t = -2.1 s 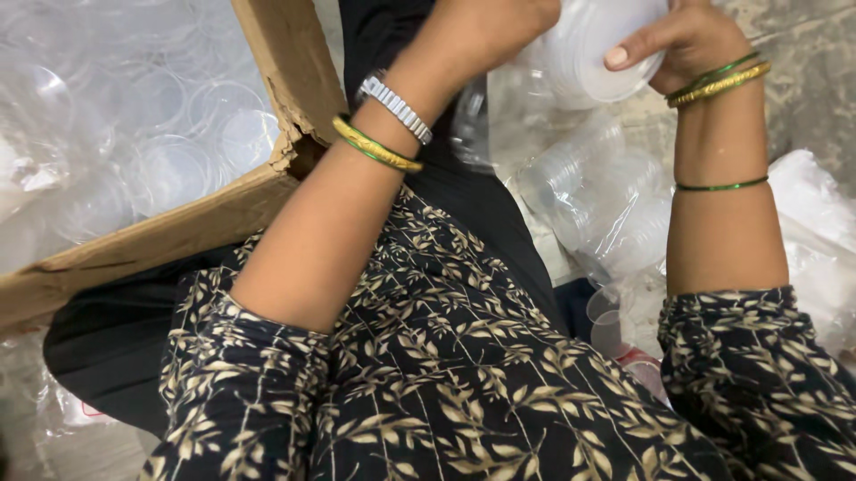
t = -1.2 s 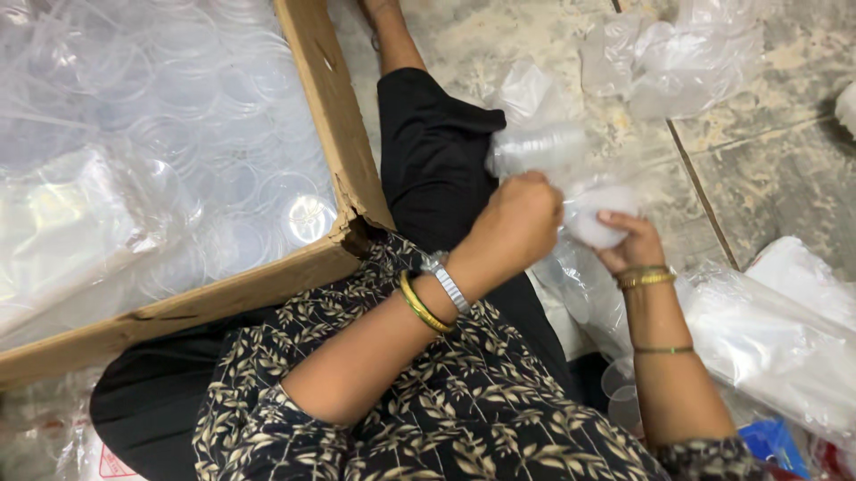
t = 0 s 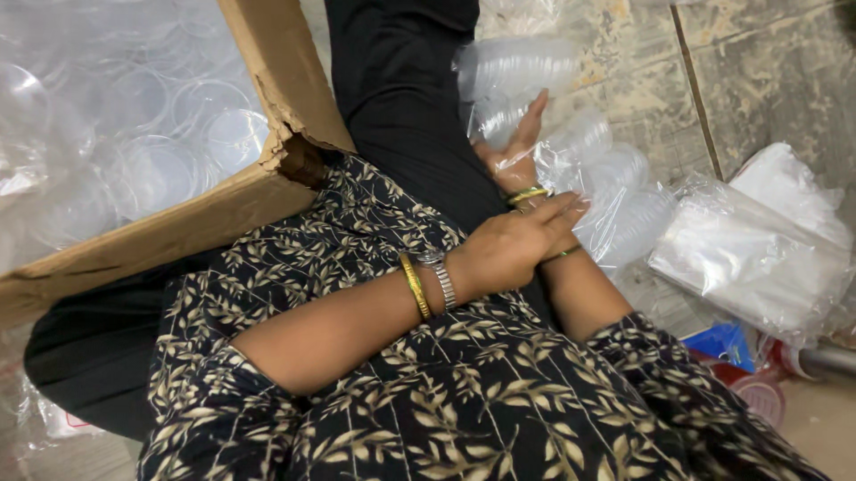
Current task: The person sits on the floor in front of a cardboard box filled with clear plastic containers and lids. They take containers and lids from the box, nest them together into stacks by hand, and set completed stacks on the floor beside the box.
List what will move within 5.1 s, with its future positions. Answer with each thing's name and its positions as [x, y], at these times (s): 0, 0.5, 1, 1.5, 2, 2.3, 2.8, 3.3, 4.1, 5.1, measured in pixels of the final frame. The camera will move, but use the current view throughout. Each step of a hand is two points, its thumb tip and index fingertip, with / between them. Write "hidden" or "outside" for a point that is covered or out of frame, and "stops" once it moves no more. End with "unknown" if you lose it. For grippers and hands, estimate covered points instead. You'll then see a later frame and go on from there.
stack of clear plastic lids: [503, 120] [493, 117] [493, 118] [485, 117] [495, 117] [495, 116] [486, 117] [483, 110] [488, 113] hidden
clear plastic bag holding lids: [524, 107] [503, 107] [499, 111] [494, 107] [499, 100] [497, 112] [497, 104] [493, 103] [486, 107] [399, 79]
left hand: [530, 247]/[588, 201] [517, 257]/[560, 228] [521, 257]/[557, 239] [527, 268]/[549, 257] [533, 253]/[575, 206] [522, 268]/[569, 208] [520, 270]/[559, 237] [554, 295]/[587, 252] [510, 250]/[530, 221] [73, 96]/[68, 74]
right hand: [469, 133]/[554, 72] [460, 122]/[530, 54] [462, 126]/[507, 81] [486, 117]/[502, 73] [476, 133]/[529, 72] [482, 138]/[532, 80] [469, 148]/[498, 60] [456, 121]/[529, 59] [505, 184]/[503, 144] [271, 112]/[245, 96]

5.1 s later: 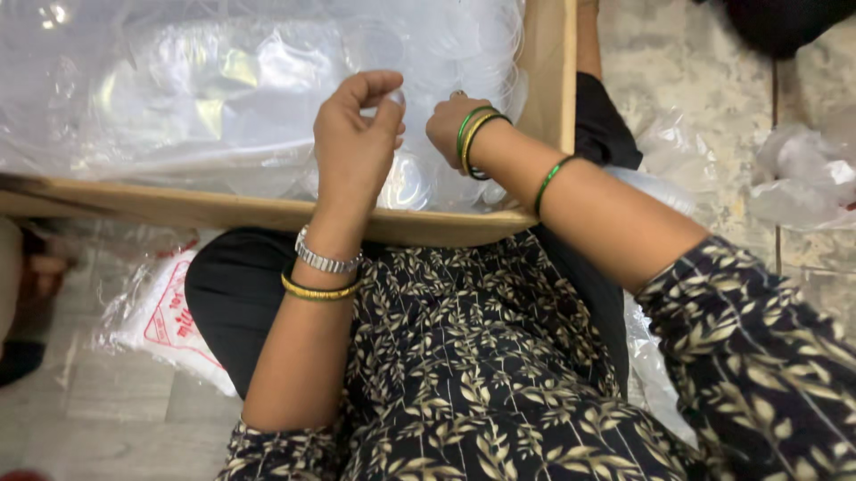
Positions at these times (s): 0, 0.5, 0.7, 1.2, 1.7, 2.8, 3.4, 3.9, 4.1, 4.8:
stack of clear plastic lids: hidden [431, 113] [425, 97] [405, 95] [402, 84] [398, 83] [368, 74] [375, 78] [376, 79] [398, 81]
left hand: [397, 98]/[397, 82] [412, 108]/[404, 79] [411, 105]/[409, 86] [407, 86]/[397, 87] [389, 85]/[368, 46] [394, 89]/[362, 46] [370, 74]/[344, 52] [377, 79]/[351, 57] [378, 80]/[353, 56] [386, 84]/[358, 47]
right hand: [465, 162]/[450, 142] [431, 37]/[435, 44] [453, 46]/outside [505, 14]/outside [456, 16]/[423, 12] [466, 26]/[438, 1] outside [507, 35]/[493, 32] [480, 108]/[494, 79] [455, 47]/[440, 47]

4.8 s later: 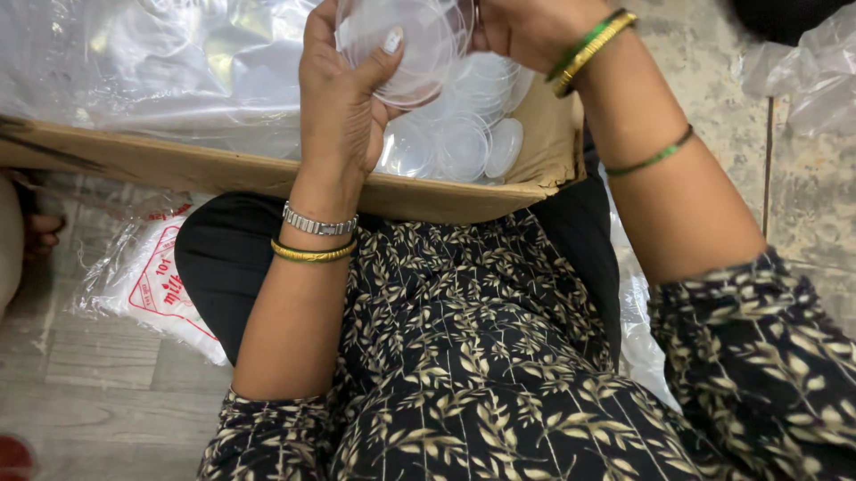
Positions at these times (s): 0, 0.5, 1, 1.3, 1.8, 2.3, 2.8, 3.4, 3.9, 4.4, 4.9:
stack of clear plastic lids: [404, 43] [390, 48] [419, 52] [395, 41] [398, 45] [411, 45] [393, 31] [384, 31] [444, 64] [397, 29] [394, 33]
left hand: [394, 42]/[365, 2] [393, 41]/outside [410, 52]/outside [392, 40]/outside [398, 45]/outside [407, 56]/[387, 4] [390, 42]/outside [385, 41]/outside [438, 88]/[412, 3] [400, 56]/outside [391, 44]/outside
right hand: [463, 11]/[448, 10] [477, 143]/[465, 123] outside/[478, 12] [478, 111]/[495, 76] outside outside [434, 38]/[442, 1] [532, 3]/outside [525, 25]/[502, 1] [475, 59]/[495, 2] outside

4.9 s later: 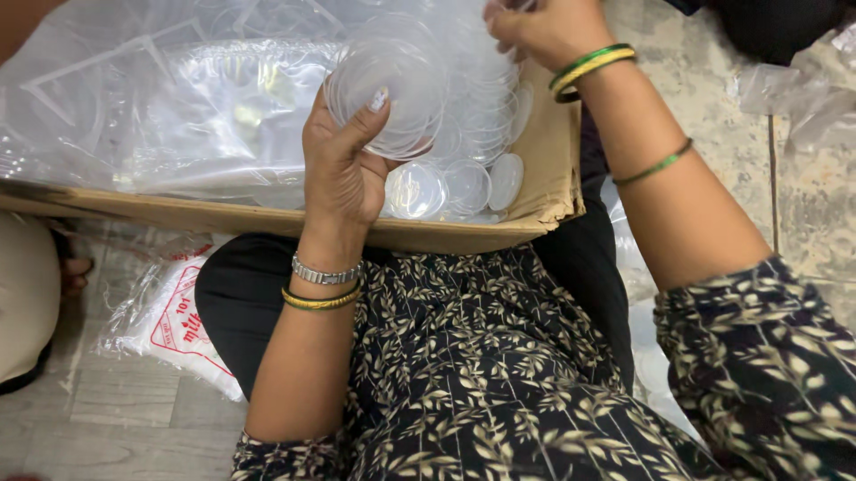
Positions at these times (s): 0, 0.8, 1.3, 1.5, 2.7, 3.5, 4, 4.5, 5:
stack of clear plastic lids: [388, 91] [373, 90] [346, 107] [345, 104] [335, 102] [396, 105] [404, 97] [422, 112] [456, 134]
flat pack of clear plastic bags: [234, 114] [234, 114] [227, 111] [198, 102] [297, 115] stops
left hand: [385, 103]/[370, 59] [364, 121]/[340, 70] [331, 141]/[316, 89] [333, 136]/[318, 86] [314, 119]/[311, 76] [402, 121]/[368, 67] [398, 105]/[373, 67] [405, 122]/[397, 70] [447, 144]/[447, 90]
right hand: [488, 16]/[493, 10] [396, 98]/[407, 77] [345, 153]/[335, 118] [371, 68]/[390, 69] [390, 184]/[349, 157] [481, 195]/[448, 144] [491, 184]/[480, 165] [530, 114]/[525, 100] [571, 52]/[576, 56]

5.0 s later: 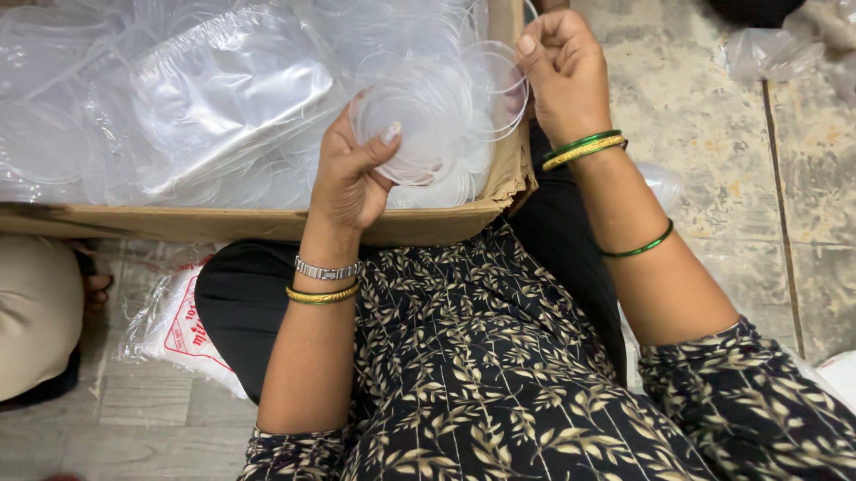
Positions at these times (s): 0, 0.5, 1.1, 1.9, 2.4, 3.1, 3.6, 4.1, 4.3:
stack of clear plastic lids: [408, 123] [363, 101] [359, 105] [406, 253] [401, 251] [427, 285] [429, 280] stops
left hand: [396, 133]/[397, 82] [362, 108]/[345, 66] [352, 114]/[334, 73] [379, 275]/[403, 221] [370, 278]/[396, 215] [413, 318]/[427, 243] [416, 311]/[419, 237] [407, 315]/[412, 238] [406, 315]/[406, 237]
right hand: [519, 34]/[525, 37] [481, 59]/[469, 62] [468, 181]/[431, 163] [472, 169]/[449, 156] [500, 89]/[503, 73] [469, 132]/[439, 137] [473, 129]/[475, 107] [495, 85]/[493, 69] [511, 81]/[519, 57]

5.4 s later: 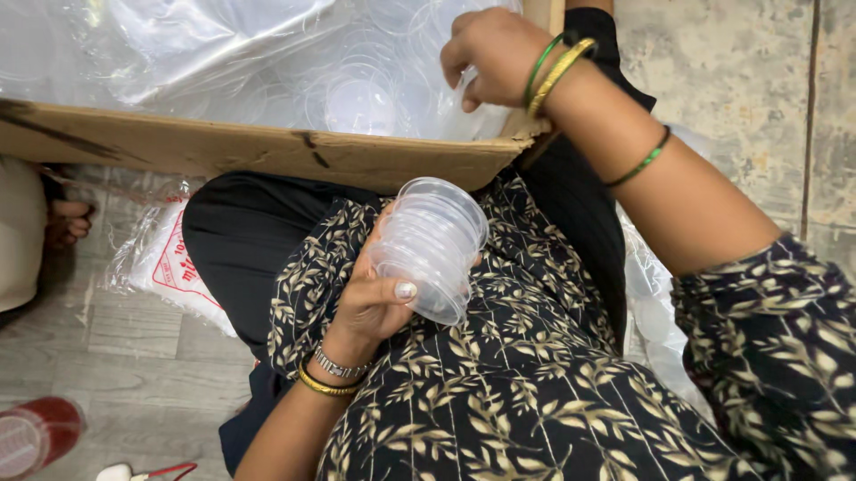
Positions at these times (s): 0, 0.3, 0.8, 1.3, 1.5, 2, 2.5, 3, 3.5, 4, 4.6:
clear plastic bag holding lids: [675, 154] [675, 154] [675, 154] [675, 154] [675, 154] [675, 154] [675, 154] [675, 154] [748, 212] [782, 225] [825, 234]
stack of clear plastic lids: [429, 249] [433, 250] [429, 249] [407, 238] [404, 234] [413, 242] [517, 253] [637, 272] [701, 279] [634, 355] [644, 333]
left hand: [410, 291]/[429, 196] [413, 288]/[433, 194] [410, 291]/[424, 191] [397, 278]/[403, 190] [380, 282]/[411, 208] [385, 289]/[413, 208] [504, 290]/[495, 189] [621, 216]/[623, 217] [674, 256]/[679, 234] [637, 280]/[640, 264] [642, 285]/[678, 258]
right hand: [475, 103]/[463, 80] [490, 72]/[491, 45] [487, 53]/[481, 19] [393, 178]/[379, 163] [407, 66]/[414, 71] [460, 39]/[468, 48] [515, 332]/[585, 207] [600, 292]/[683, 253] [715, 290]/[696, 252] [642, 386]/[626, 304] [660, 349]/[642, 288]

